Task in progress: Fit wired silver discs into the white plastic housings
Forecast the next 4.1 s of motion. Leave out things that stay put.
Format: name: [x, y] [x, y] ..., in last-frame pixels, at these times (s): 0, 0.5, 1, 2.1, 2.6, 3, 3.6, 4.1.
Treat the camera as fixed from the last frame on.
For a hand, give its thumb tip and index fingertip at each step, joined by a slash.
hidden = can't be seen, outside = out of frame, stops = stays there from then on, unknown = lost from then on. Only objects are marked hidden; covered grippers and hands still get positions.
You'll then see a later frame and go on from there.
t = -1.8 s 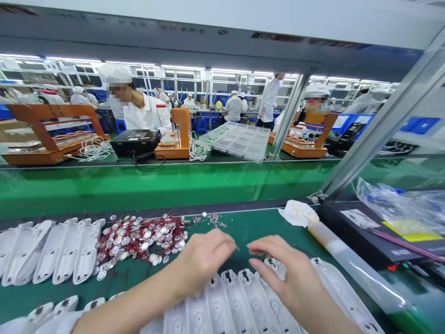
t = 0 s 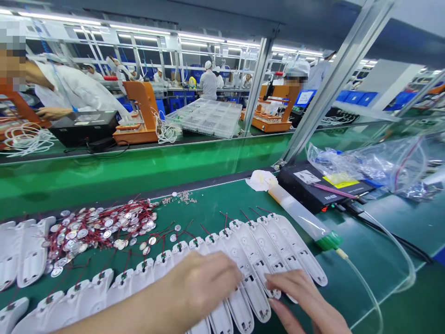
small metal contact clip: [243, 277] [245, 284] hidden [280, 287] hidden hidden hidden hidden
small metal contact clip: hidden hidden hidden [201, 206] [221, 227] [225, 247] [292, 269] [301, 287]
left hand: [233, 274]/[241, 276] [236, 298]/[239, 295] [195, 198]/[197, 200] [202, 202]/[200, 201] [226, 223]/[218, 219] [233, 246]/[222, 240] [181, 198]/[183, 201] [191, 196]/[190, 198]

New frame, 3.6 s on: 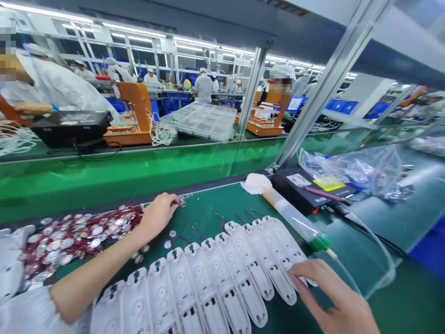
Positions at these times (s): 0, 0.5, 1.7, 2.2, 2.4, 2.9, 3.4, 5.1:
small metal contact clip: [289, 273] [297, 290] hidden hidden hidden hidden hidden hidden
small metal contact clip: hidden [186, 203] [259, 291] [289, 291] [301, 291] [323, 292] [309, 286] hidden
left hand: [176, 203]/[179, 205] [187, 200]/[186, 203] [259, 282]/[246, 286] [219, 268]/[215, 270] [182, 215]/[185, 216] [193, 218]/[192, 222] [204, 213]/[201, 217] [180, 206]/[184, 207]
right hand: [299, 275]/[293, 277] [312, 297]/[293, 297] [278, 310]/[271, 303] unknown

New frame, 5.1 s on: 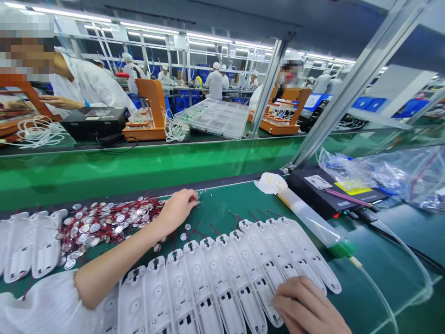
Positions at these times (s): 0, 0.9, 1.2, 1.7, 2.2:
left hand: [194, 200]/[197, 201] [209, 217]/[205, 210] [199, 205]/[199, 199] [198, 198]/[198, 196] [196, 195]/[193, 191]

